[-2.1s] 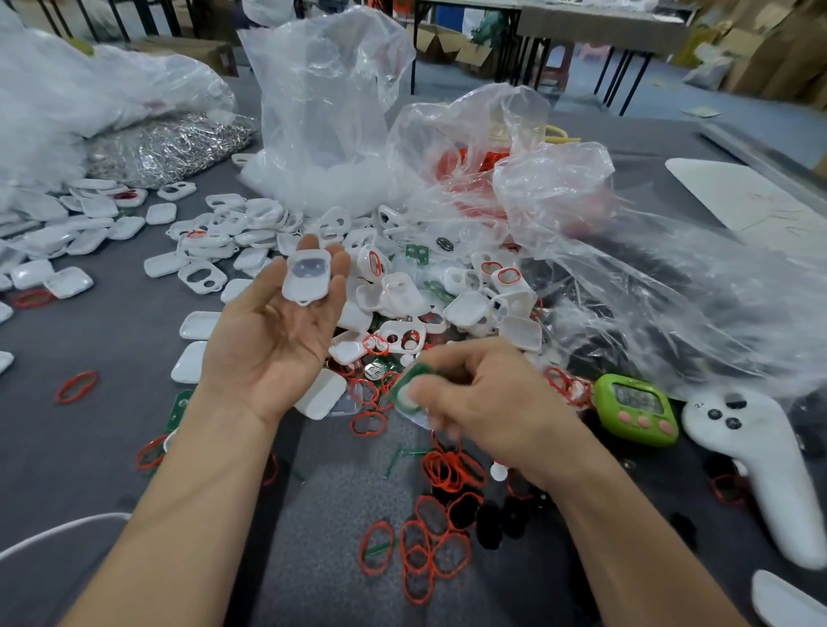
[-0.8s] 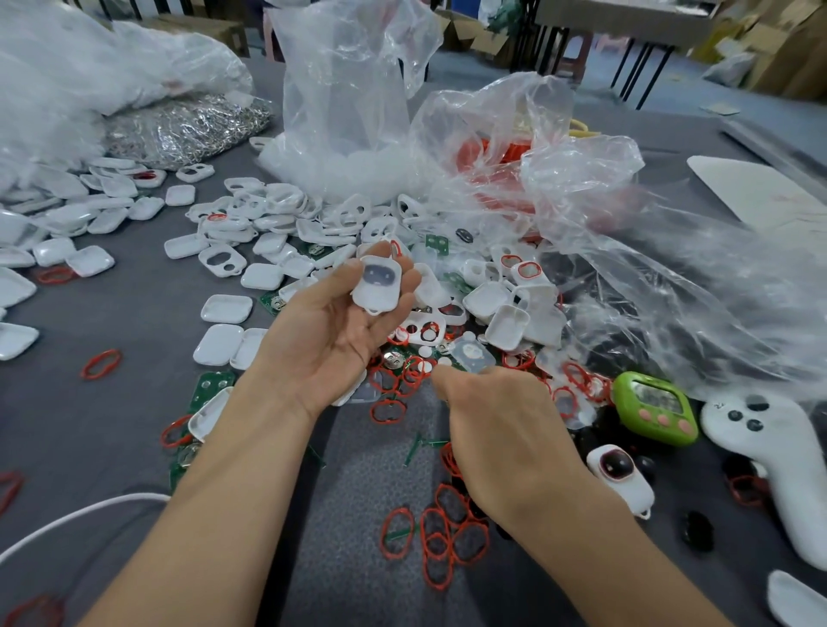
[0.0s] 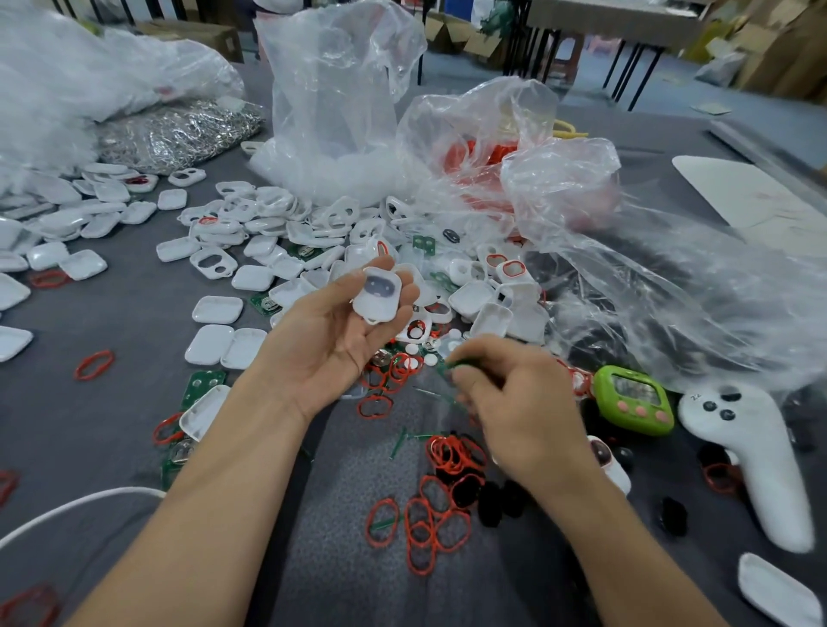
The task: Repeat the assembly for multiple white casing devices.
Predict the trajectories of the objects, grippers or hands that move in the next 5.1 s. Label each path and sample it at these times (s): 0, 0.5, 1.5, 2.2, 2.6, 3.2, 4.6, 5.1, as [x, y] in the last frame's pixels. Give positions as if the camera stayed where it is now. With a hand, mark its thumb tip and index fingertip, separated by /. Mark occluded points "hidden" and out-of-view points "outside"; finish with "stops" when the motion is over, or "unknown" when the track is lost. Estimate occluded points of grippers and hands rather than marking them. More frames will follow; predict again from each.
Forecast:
white casing with red-rimmed black window: [377, 295] [429, 335] [440, 340] [442, 341] [443, 339] [443, 333] [446, 333] [441, 341]
green circuit board with coin battery: [459, 365] [438, 308] [440, 332] [443, 336] [444, 334] [448, 323] [449, 326] [442, 335]
left hand: [369, 277]/[399, 265] [423, 310]/[452, 293] [438, 320]/[468, 307] [439, 325]/[463, 311] [437, 346]/[468, 314] [440, 330]/[464, 311] [445, 328]/[467, 307] [443, 334]/[463, 317]
right hand: [455, 370]/[445, 368] [455, 295]/[460, 295] [453, 308]/[444, 304] [448, 314]/[444, 303] [453, 310]/[448, 303] [439, 334]/[438, 302] [454, 330]/[451, 304] [446, 335]/[441, 307]

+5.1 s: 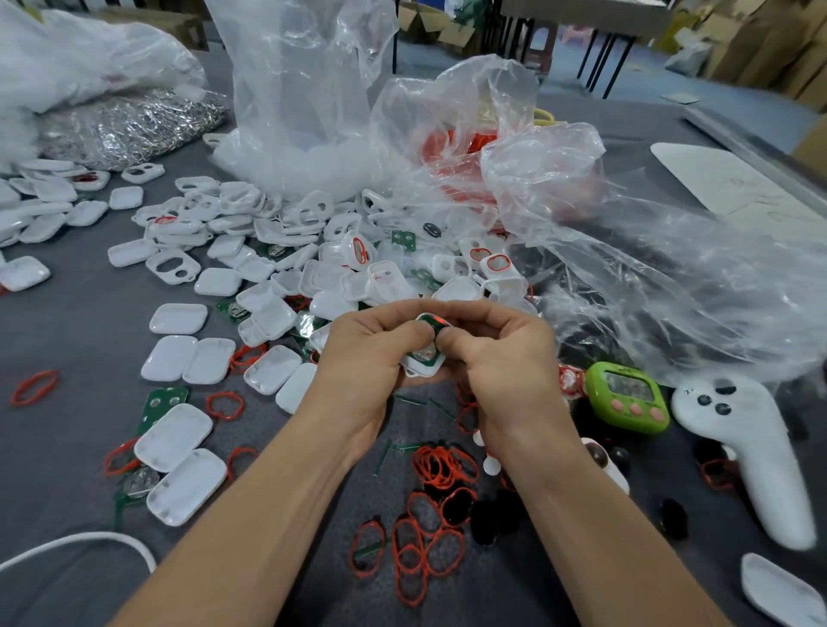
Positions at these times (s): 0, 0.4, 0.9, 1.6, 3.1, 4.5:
white casing with red-rimmed black window: [426, 345] [419, 342] [421, 334] [420, 319] [423, 326] [426, 342]
green circuit board with coin battery: [428, 339] [420, 334] [422, 328] [422, 314] [426, 319] [494, 269]
left hand: [428, 338]/[450, 318] [419, 338]/[441, 315] [418, 318]/[443, 302] [419, 321]/[427, 283] [415, 329]/[438, 284] [430, 329]/[442, 309]
right hand: [432, 338]/[425, 309] [428, 340]/[420, 309] [423, 339]/[425, 297] [424, 326]/[424, 305] [432, 340]/[429, 322] [500, 281]/[499, 271]

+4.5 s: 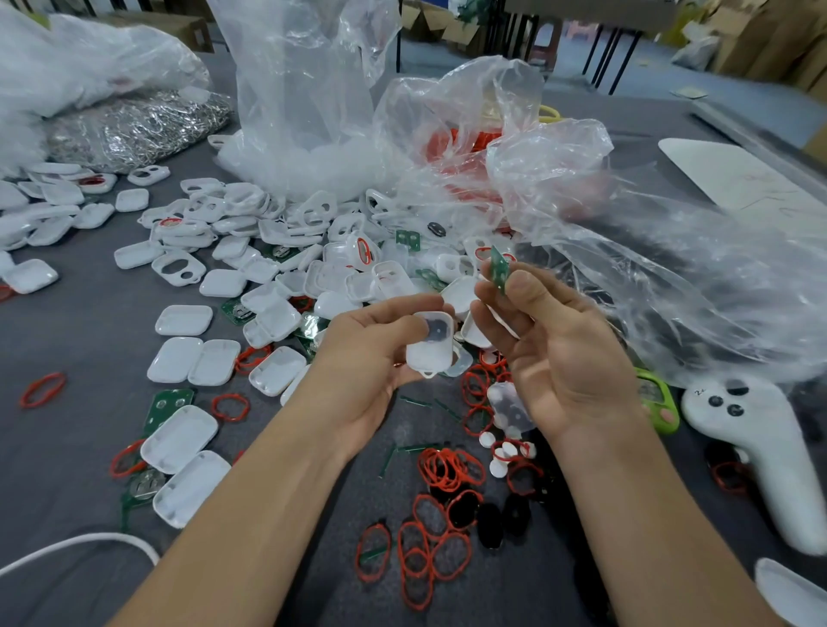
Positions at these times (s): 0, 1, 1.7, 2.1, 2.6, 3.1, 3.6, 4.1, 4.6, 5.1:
white casing with red-rimmed black window: [430, 343] [429, 347] [430, 343] [432, 343] [433, 342] [429, 342] [430, 343] [431, 343] [431, 343] [414, 338]
green circuit board with coin battery: [499, 269] [430, 327] [430, 335] [431, 335] [433, 337] [429, 336] [430, 336] [432, 337] [432, 338] [415, 334]
left hand: [435, 330]/[447, 309] [416, 325]/[436, 303] [415, 324]/[436, 303] [416, 324]/[437, 303] [416, 322]/[434, 303] [417, 332]/[435, 300] [419, 333]/[437, 301] [424, 334]/[443, 305] [430, 337]/[438, 304] [413, 337]/[417, 298]
right hand: [506, 281]/[504, 271] [436, 342]/[437, 321] [431, 350]/[432, 330] [431, 350]/[432, 330] [447, 325]/[448, 314] [433, 340]/[437, 319] [430, 351]/[429, 331] [428, 353]/[427, 331] [503, 305]/[487, 300] [500, 298]/[493, 309]

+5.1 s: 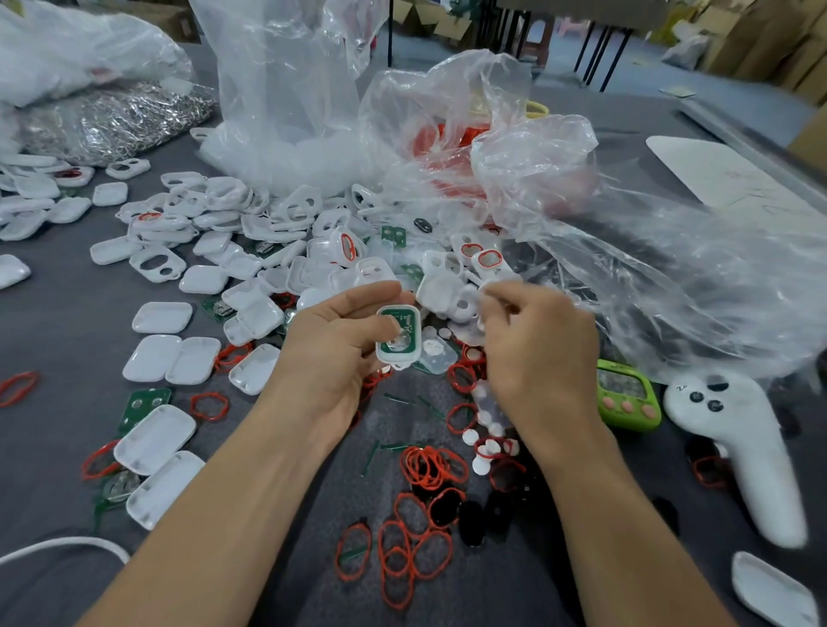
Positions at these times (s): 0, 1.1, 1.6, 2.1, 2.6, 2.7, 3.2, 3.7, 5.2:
white casing with red-rimmed black window: [398, 335] [399, 335] [409, 346] [423, 349] [419, 330] [422, 328] [438, 317] [429, 311] [431, 322]
white back cover: hidden [429, 312] [427, 327] [422, 343] [417, 323] [419, 323] [437, 312] [428, 307] [432, 317]
left hand: [397, 334]/[401, 295] [403, 330]/[406, 293] [406, 329]/[419, 302] [418, 338]/[434, 302] [417, 320]/[424, 282] [423, 313]/[421, 289] [423, 327]/[434, 290] [426, 334]/[423, 288] [423, 324]/[427, 296]
right hand: [484, 295]/[478, 305] [451, 316]/[428, 288] [450, 309]/[440, 297] [428, 318]/[420, 305] [427, 317]/[427, 311] [430, 313]/[434, 310] [453, 298]/[447, 296] [429, 319]/[430, 290] [437, 314]/[434, 295]

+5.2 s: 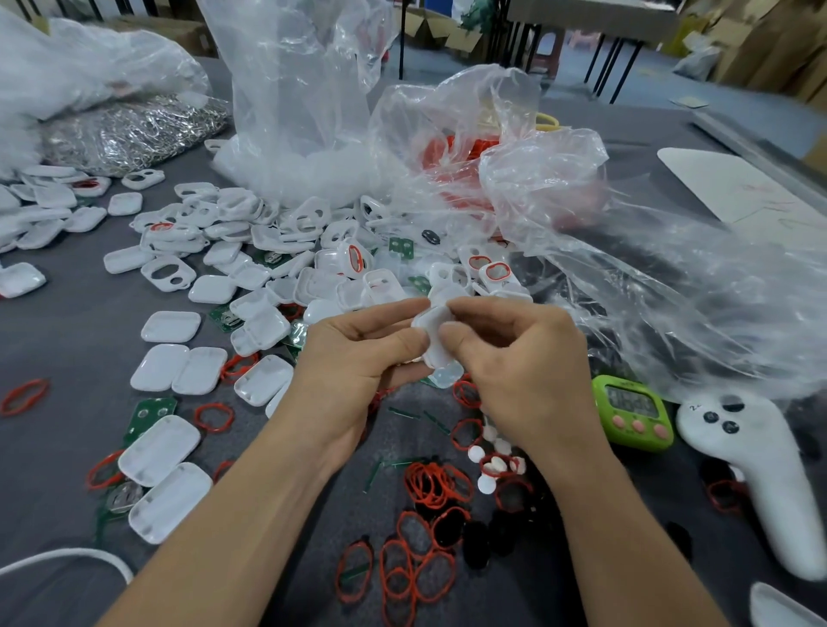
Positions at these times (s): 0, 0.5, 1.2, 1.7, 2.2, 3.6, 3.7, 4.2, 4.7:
white casing with red-rimmed black window: [437, 336] [443, 356] [427, 347] [425, 358] [424, 354] [431, 352] [428, 357] [433, 353] [425, 355]
white back cover: [437, 335] [443, 355] [427, 346] [425, 357] [424, 353] hidden hidden hidden hidden
left hand: [428, 338]/[433, 309] [428, 342]/[438, 320] [418, 331]/[427, 310] [435, 340]/[433, 325] [429, 329]/[428, 309] [436, 340]/[449, 319] [436, 341]/[444, 326] [413, 367]/[449, 323] [440, 338]/[438, 322]
right hand: [442, 328]/[440, 309] [441, 331]/[441, 321] [425, 336]/[414, 319] [418, 348]/[417, 334] [427, 365]/[417, 353] [424, 373]/[399, 353] [418, 381]/[400, 359] [427, 383]/[403, 351] [423, 383]/[390, 349]

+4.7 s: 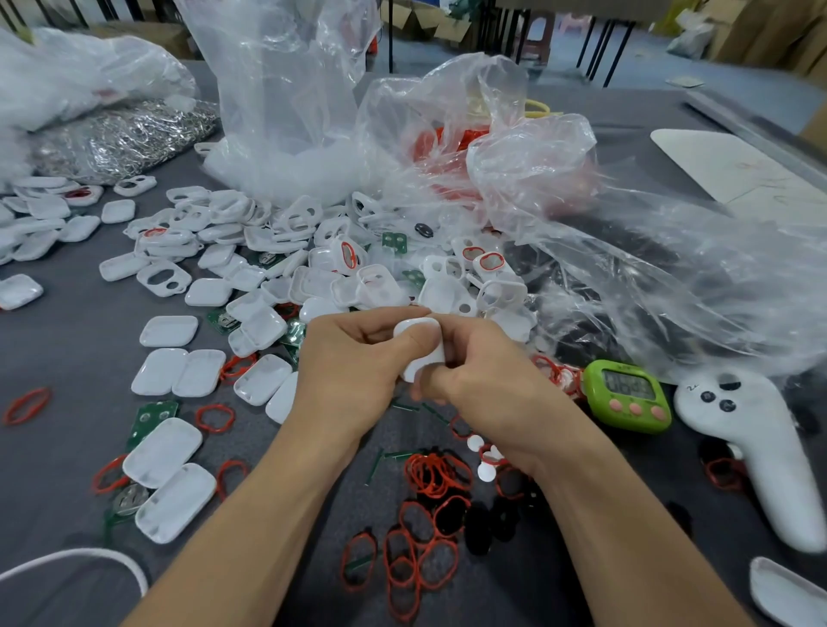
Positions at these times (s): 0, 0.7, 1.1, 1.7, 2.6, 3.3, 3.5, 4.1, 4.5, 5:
white casing with red-rimmed black window: [420, 348] [483, 394] [576, 437] [581, 435] [589, 433] stops
white front shell with two holes: hidden hidden hidden [375, 347] [407, 485] stops
white casing with dark window insert: hidden hidden hidden hidden [413, 335] [417, 303] [430, 378] stops
white front shell with two holes: hidden hidden hidden hidden [368, 333] [375, 335] [384, 336] [393, 309] [375, 316] hidden
left hand: [435, 330]/[432, 314] [462, 354]/[471, 343] [459, 365]/[467, 358] [353, 335]/[346, 288] [316, 331]/[338, 273] [364, 321]/[356, 258] [387, 339]/[395, 301] [388, 307]/[393, 293] [381, 320]/[380, 317] [304, 312]/[289, 269]
right hand: [420, 375]/[385, 343] [474, 406]/[500, 389] [593, 429]/[604, 435] [419, 310]/[402, 294] [419, 341]/[404, 334] [410, 324]/[413, 270] [413, 304]/[415, 275] [403, 314]/[411, 306] [398, 318]/[396, 322] [411, 275]/[401, 303]

